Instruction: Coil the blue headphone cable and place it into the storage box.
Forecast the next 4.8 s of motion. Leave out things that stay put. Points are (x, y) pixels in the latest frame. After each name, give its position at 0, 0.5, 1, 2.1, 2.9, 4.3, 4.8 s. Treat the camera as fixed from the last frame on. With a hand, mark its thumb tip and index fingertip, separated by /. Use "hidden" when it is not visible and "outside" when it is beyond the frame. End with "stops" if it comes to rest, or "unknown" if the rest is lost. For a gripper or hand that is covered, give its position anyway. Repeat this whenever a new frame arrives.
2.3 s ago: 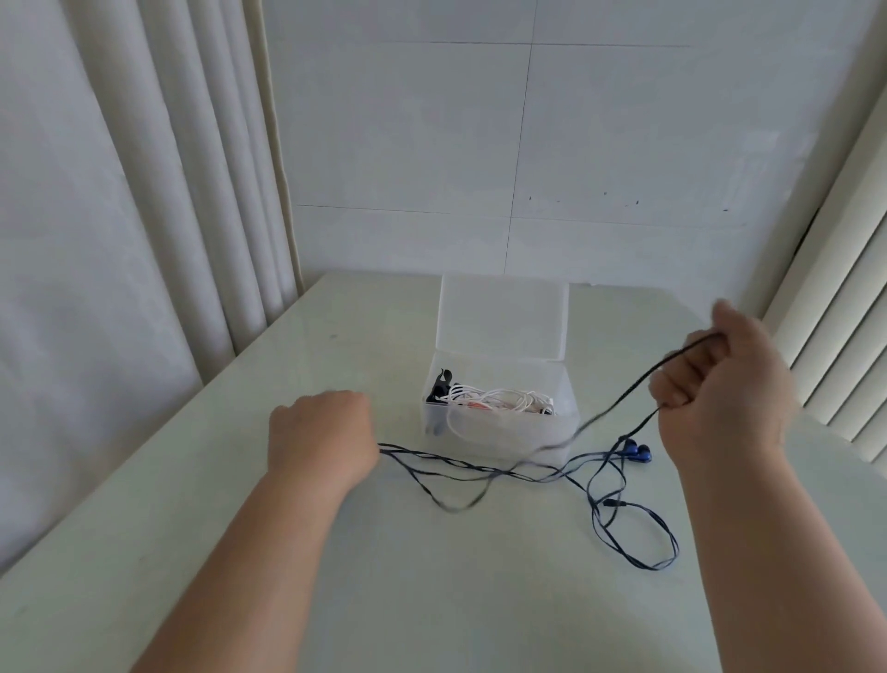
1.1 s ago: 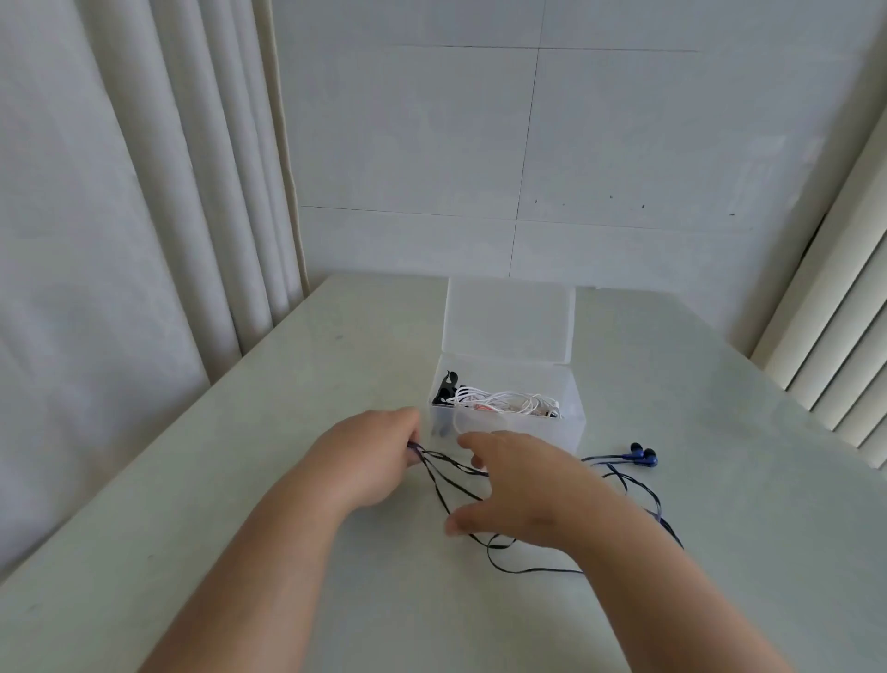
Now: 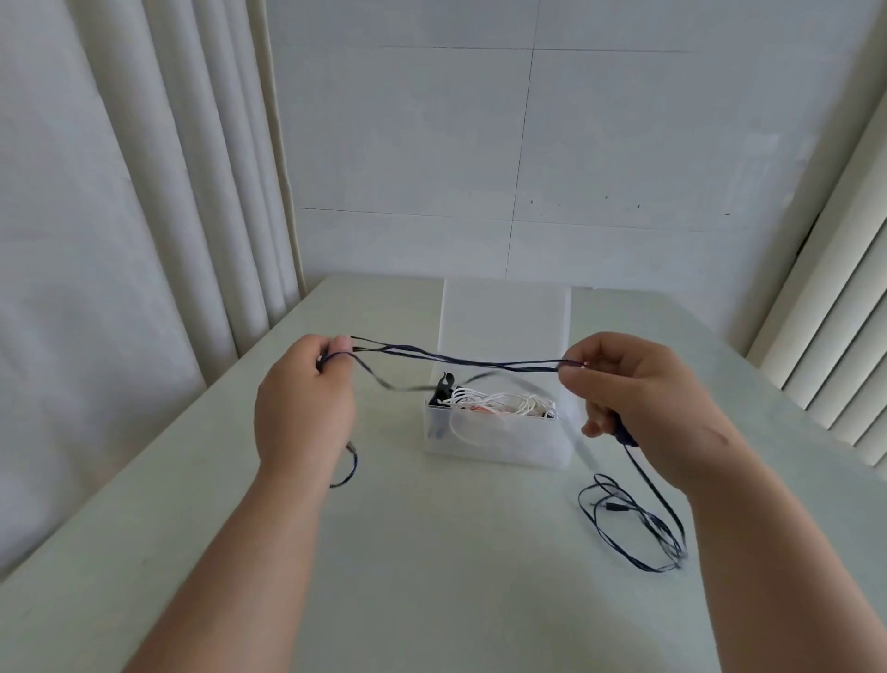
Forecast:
blue headphone cable: (506, 368) (505, 425) (521, 458) (542, 424) (534, 488) (512, 414) (513, 396)
left hand: (335, 343)/(342, 368) (338, 350)/(353, 339) (443, 439)/(460, 438) (364, 380)/(367, 398) (410, 391)/(408, 410) (344, 364)/(342, 318) (351, 361)/(327, 380)
right hand: (557, 373)/(563, 382) (576, 383)/(556, 385) (565, 391)/(538, 374) (625, 345)/(620, 350) (594, 432)/(622, 455) (586, 388)/(596, 397) (620, 355)/(617, 364)

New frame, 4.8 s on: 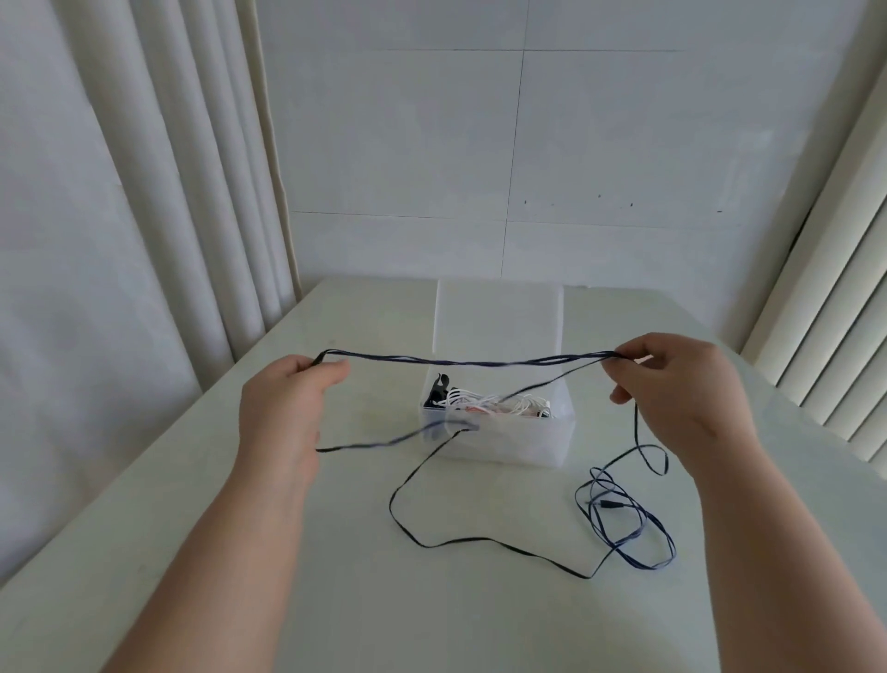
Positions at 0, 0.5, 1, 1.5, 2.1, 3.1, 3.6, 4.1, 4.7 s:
blue headphone cable: (506, 395) (497, 417) (420, 500) (510, 389) (537, 447) (478, 346) (463, 376) (449, 460) (461, 394)
left hand: (344, 364)/(320, 383) (342, 318)/(374, 305) (340, 314)/(373, 288) (291, 337)/(308, 347) (381, 396)/(401, 393) (454, 375)/(435, 405) (390, 334)/(397, 370) (397, 341)/(399, 384) (348, 326)/(351, 379)
right hand: (611, 354)/(608, 363) (540, 433)/(535, 440) (424, 546)/(415, 524) (576, 380)/(579, 387) (566, 327)/(557, 373) (566, 234)/(570, 283) (529, 373)/(529, 398) (504, 561)/(518, 542) (580, 395)/(585, 409)

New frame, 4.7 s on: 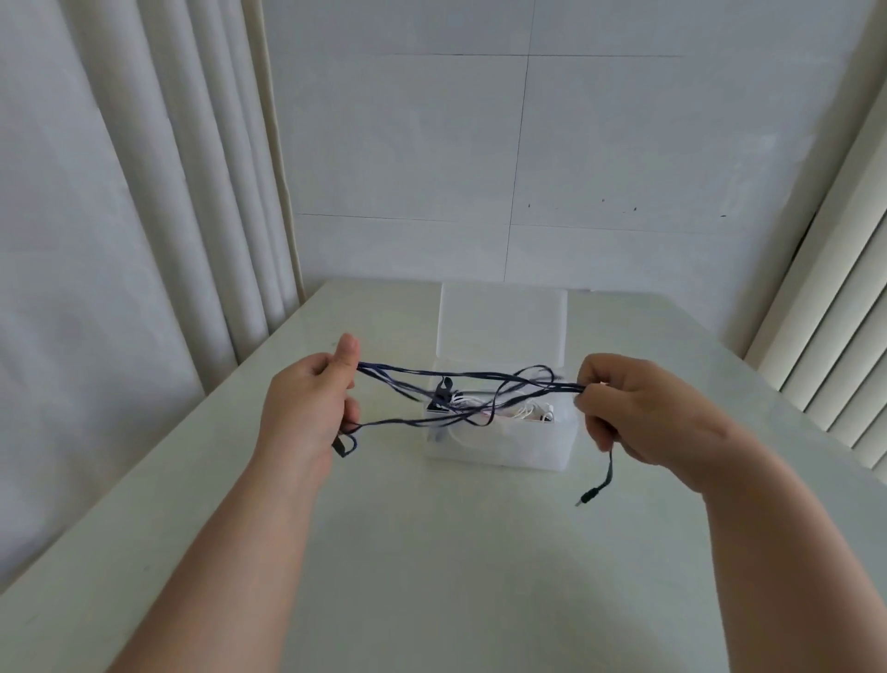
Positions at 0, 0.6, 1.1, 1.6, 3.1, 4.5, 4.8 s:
blue headphone cable: (464, 398) (425, 454) (439, 447) (428, 447) (511, 432) (448, 402) (440, 424)
left hand: (353, 329)/(356, 382) (383, 344)/(364, 390) (432, 384)/(420, 417) (415, 381)/(403, 416) (421, 423)/(421, 414) (431, 351)/(431, 368) (419, 354)/(415, 383)
right hand: (583, 400)/(588, 414) (535, 477)/(532, 464) (465, 471)/(481, 411) (415, 455)/(428, 444) (568, 348)/(613, 362) (510, 411)/(481, 416) (478, 411)/(464, 429)

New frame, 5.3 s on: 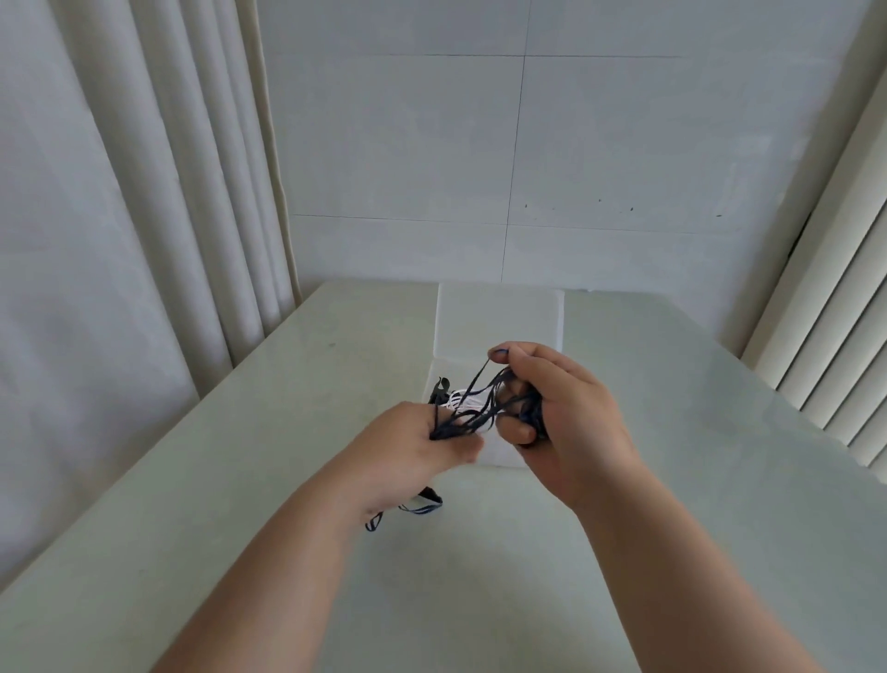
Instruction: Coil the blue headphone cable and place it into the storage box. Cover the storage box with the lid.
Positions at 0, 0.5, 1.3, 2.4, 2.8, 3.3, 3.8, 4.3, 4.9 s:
blue headphone cable: (474, 413) (457, 402) (450, 432) (474, 378) (500, 335) (488, 393) stops
left hand: (476, 439)/(468, 453) (429, 344)/(397, 395) (441, 355)/(389, 381) (411, 322)/(388, 375) (445, 316)/(433, 353) (456, 365)/(463, 369) (447, 376)/(451, 370) (424, 386)/(458, 385) (438, 386)/(434, 363)
right hand: (506, 359)/(491, 362) (486, 404)/(470, 407) (470, 443)/(450, 433) (489, 417)/(486, 410) (513, 308)/(506, 348) (512, 375)/(517, 396) (512, 395)/(506, 402) (531, 400)/(514, 409) (527, 389)/(499, 389)

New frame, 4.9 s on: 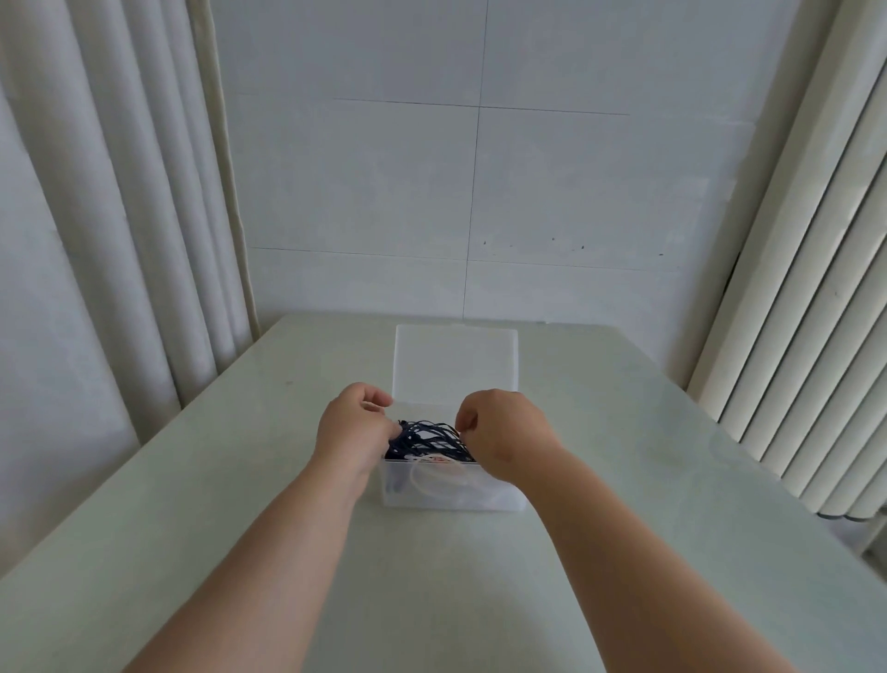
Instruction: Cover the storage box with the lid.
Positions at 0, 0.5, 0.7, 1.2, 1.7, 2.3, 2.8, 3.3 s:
blue headphone cable: (428, 441) (430, 461) (430, 461) (430, 461) hidden hidden hidden hidden
translucent plastic storage box with hinged lid: (452, 462) (452, 463) (437, 486) (428, 508) (432, 501) stops
left hand: (394, 428)/(390, 404) (393, 378)/(399, 392) (363, 389)/(386, 400) (365, 416)/(378, 413) (373, 467)/(375, 429) (376, 463)/(368, 417) (373, 465)/(364, 421) (386, 438)/(358, 415)
right hand: (482, 430)/(455, 430) (502, 421)/(501, 400) (500, 407)/(498, 400) (499, 431)/(482, 423) (494, 454)/(499, 413) (489, 471)/(502, 413) (479, 468)/(502, 412) (469, 452)/(507, 408)

